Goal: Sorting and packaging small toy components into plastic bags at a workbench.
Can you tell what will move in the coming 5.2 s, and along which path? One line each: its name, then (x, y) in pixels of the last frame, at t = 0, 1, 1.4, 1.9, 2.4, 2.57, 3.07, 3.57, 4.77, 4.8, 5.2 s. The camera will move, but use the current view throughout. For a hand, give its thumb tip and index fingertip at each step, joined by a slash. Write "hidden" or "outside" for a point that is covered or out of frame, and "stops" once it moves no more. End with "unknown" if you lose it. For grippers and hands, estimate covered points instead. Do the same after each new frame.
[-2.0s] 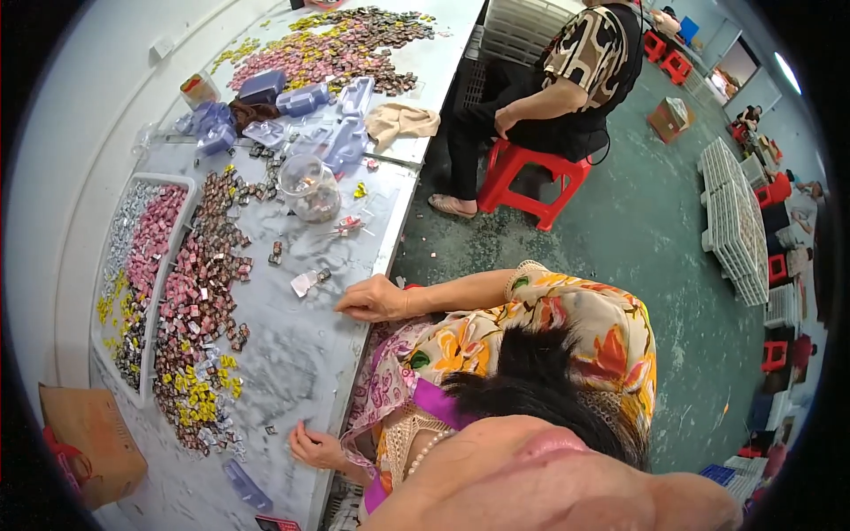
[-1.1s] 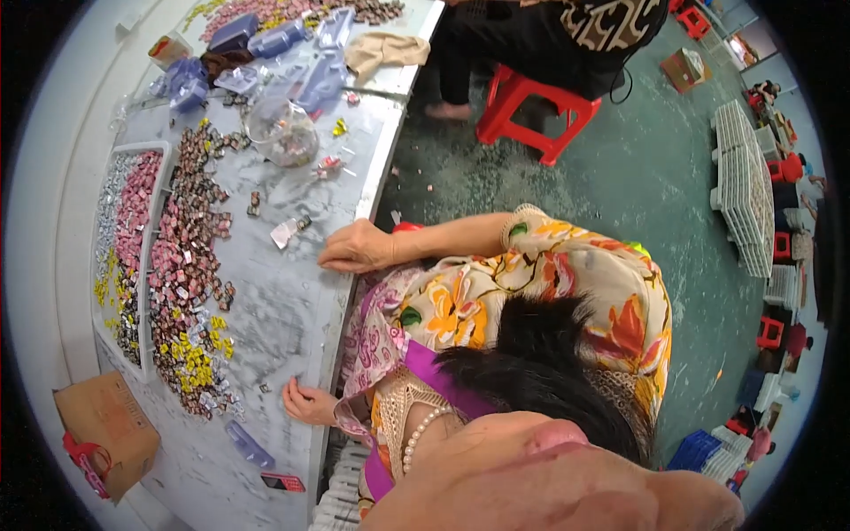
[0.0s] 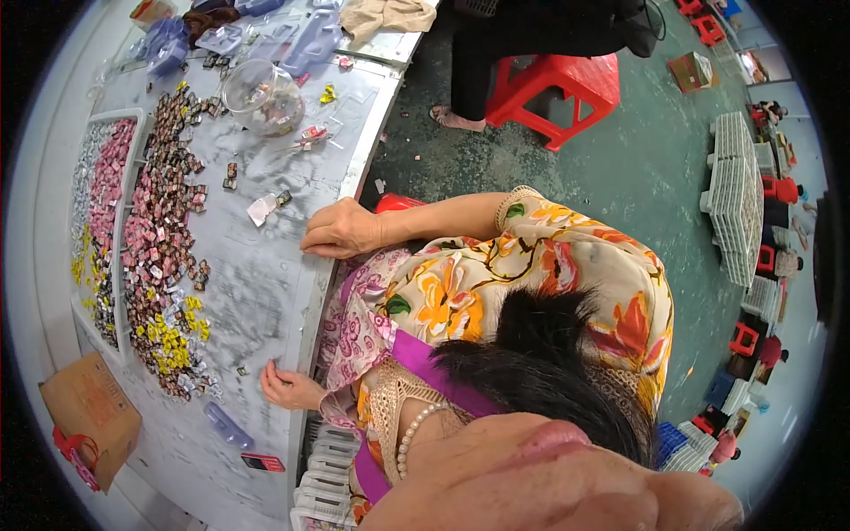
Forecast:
left hand: (272, 372)/(268, 362) (274, 372)/(271, 362) (274, 373)/(271, 363) (274, 373)/(270, 362) (274, 371)/(269, 362) (279, 380)/(271, 370) (276, 371)/(266, 365) (205, 355)/(194, 351) (248, 436)/(241, 434) stops
right hand: (314, 253)/(310, 248) (319, 251)/(311, 247) (319, 252)/(313, 248) (318, 253)/(312, 249) (321, 254)/(315, 249) (322, 258)/(311, 255) (314, 247)/(307, 250) (228, 286)/(216, 283) (226, 336)/(212, 338) (232, 340)/(218, 341) (270, 218)/(253, 222)

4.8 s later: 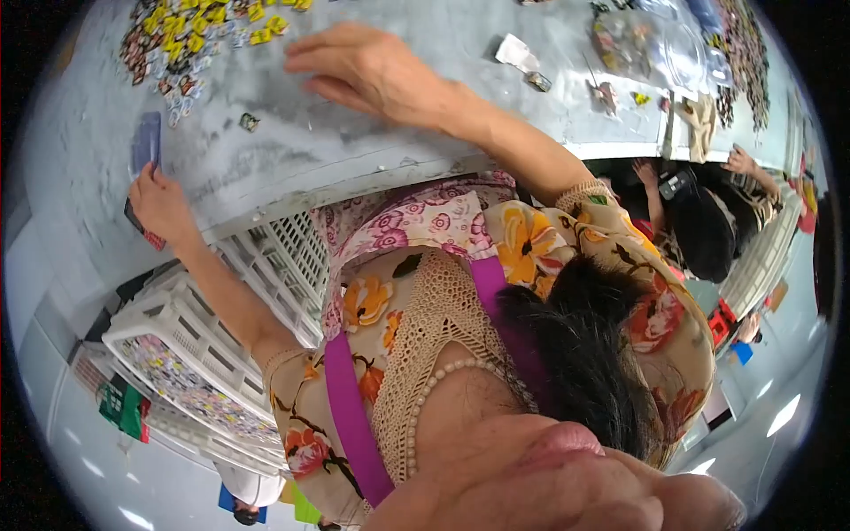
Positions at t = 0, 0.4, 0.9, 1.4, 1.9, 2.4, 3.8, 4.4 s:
yellow toy packet: hidden hidden hidden hidden (310, 5) (357, 26) (369, 32) (369, 32)
brown toy packet: hidden hidden outside outside (379, 17) (380, 19) (385, 23) (385, 23)
white and blue toy packet: hidden hidden hidden hidden hidden hidden (310, 20) (352, 37)
left hand: (157, 171)/(151, 164) (154, 170)/(147, 165) (150, 172)/(145, 165) (380, 127)/(385, 107) (313, 9)/(307, 2) (362, 37)/(351, 16) (312, 21)/outside (352, 50)/(346, 21)
right hand: (309, 83)/(292, 65) (517, 70)/(510, 51) (551, 6)/outside outside (392, 26)/(390, 11) (392, 29)/(387, 7) (413, 10)/outside (419, 18)/(410, 3)

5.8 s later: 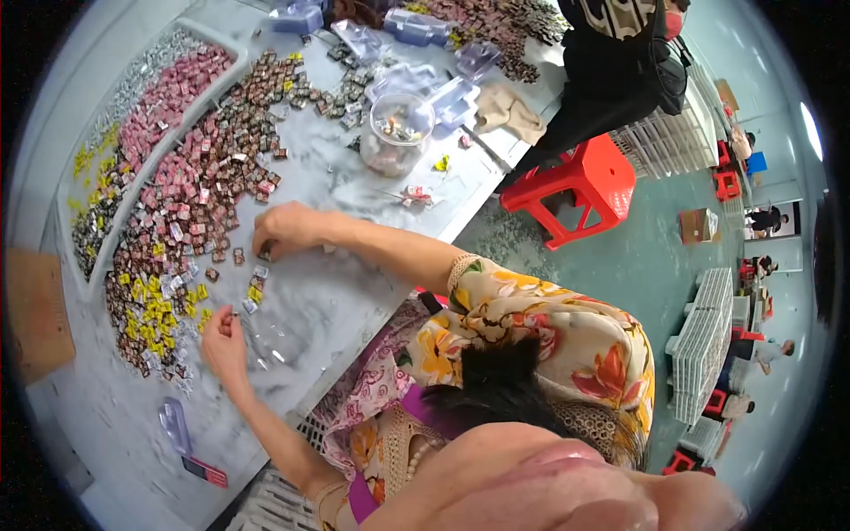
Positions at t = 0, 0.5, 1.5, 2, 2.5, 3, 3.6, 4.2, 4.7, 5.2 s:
white and blue toy packet: (250, 305) (250, 305) (250, 305) (250, 305) (250, 305) (250, 305) (250, 305) (250, 305) (248, 294) (252, 286)
black toy packet: hidden (230, 304) (238, 306) (240, 304) (239, 306) (245, 299) (241, 294) (244, 296) (245, 296) (251, 292)
left hand: (232, 322)/(226, 311) (235, 306)/(228, 298) (249, 311)/(234, 293) (254, 306)/(237, 290) (252, 307)/(235, 291) (256, 302)/(235, 288) (206, 351)/(193, 343) (249, 305)/(230, 288) (258, 296)/(242, 281) (257, 289)/(244, 275)
right hand: (275, 260)/(257, 255) (276, 252)/(257, 244) (276, 254)/(257, 245) (277, 255)/(258, 245) (275, 260)/(257, 247) (279, 257)/(260, 243) (276, 246)/(257, 233) (275, 251)/(260, 239) (269, 267)/(246, 258) (272, 272)/(256, 259)

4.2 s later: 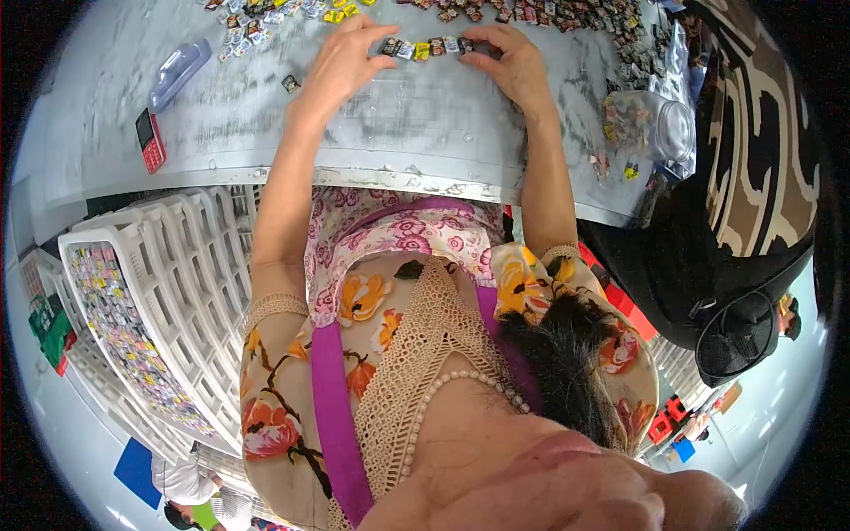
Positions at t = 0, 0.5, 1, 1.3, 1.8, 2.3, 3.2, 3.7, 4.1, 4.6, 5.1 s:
clear plastic blister tray: (382, 115) (382, 115) (382, 115) (382, 115) (382, 115) (382, 115) (382, 115) (382, 115) (382, 115) (382, 115) (421, 129)
yellow toy packet: (421, 50) (423, 51) (425, 49) (421, 50) (421, 50) (421, 50) (424, 49) (430, 49) (415, 92) (417, 119) (418, 124)
brown toy packet: (437, 46) (438, 47) (439, 49) (435, 51) (435, 51) (435, 51) (437, 51) (444, 50) (430, 90) (431, 119) (432, 125)
white and blue toy packet: (405, 50) (409, 48) (411, 48) (406, 50) (406, 50) (406, 50) (408, 49) (414, 47) (399, 90) (402, 116) (404, 123)
silver-grey toy packet: (452, 45) (452, 46) (452, 50) (449, 51) (449, 51) (449, 51) (449, 51) (459, 51) (446, 88) (446, 120) (442, 126)
black toy packet: (466, 45) (464, 46) (465, 51) (463, 52) (463, 52) (463, 52) (463, 53) (473, 56) (462, 94) (459, 125) hidden
black toy packet: (390, 46) (392, 48) (400, 51) (391, 50) (391, 50) (391, 50) (395, 49) (400, 45) (383, 90) (387, 116) hidden
pink toy packet: hidden hidden hidden hidden hidden (373, 39) (382, 49) (388, 48) (371, 96) (377, 121) hidden
left hand: (391, 56)/(396, 28) (404, 60)/(408, 37) (414, 56)/(419, 35) (398, 17)/outside outside (381, 46)/(376, 29) (393, 63)/(398, 37) (402, 55)/(405, 39) (389, 102)/(394, 77) (395, 127)/(400, 104) (395, 134)/(402, 112)
right hand: (466, 54)/(468, 33) (453, 55)/(450, 28) (445, 61)/(449, 39) (452, 51)/(454, 30) (470, 41)/(468, 29) (473, 64)/(467, 37) (449, 64)/(447, 41) (454, 62)/(456, 44) (441, 105)/(440, 82) (440, 128)/(439, 105) (440, 137)/(436, 115)

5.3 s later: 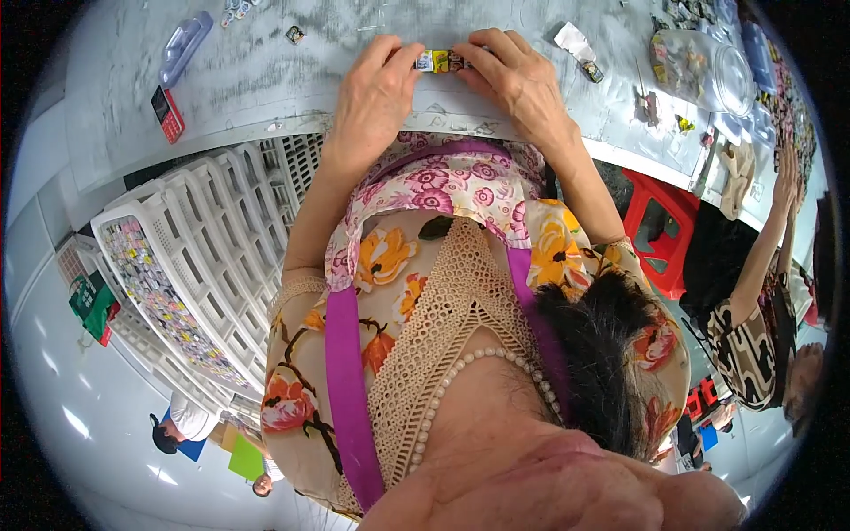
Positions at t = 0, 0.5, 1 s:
clear plastic blister tray: (437, 64) (427, 78) (427, 97)
yellow toy packet: (440, 61) (429, 76) (431, 95)
brown toy packet: (456, 61) (445, 75) (447, 94)
white and blue toy packet: (425, 61) (413, 77) (416, 94)
silver-grey toy packet: (467, 62) (460, 76) (461, 96)
left hand: (416, 73)/(421, 49) (402, 89)/(405, 62) (405, 106)/(411, 82)
right hand: (464, 70)/(459, 47) (460, 88)/(449, 62) (458, 109)/(451, 85)

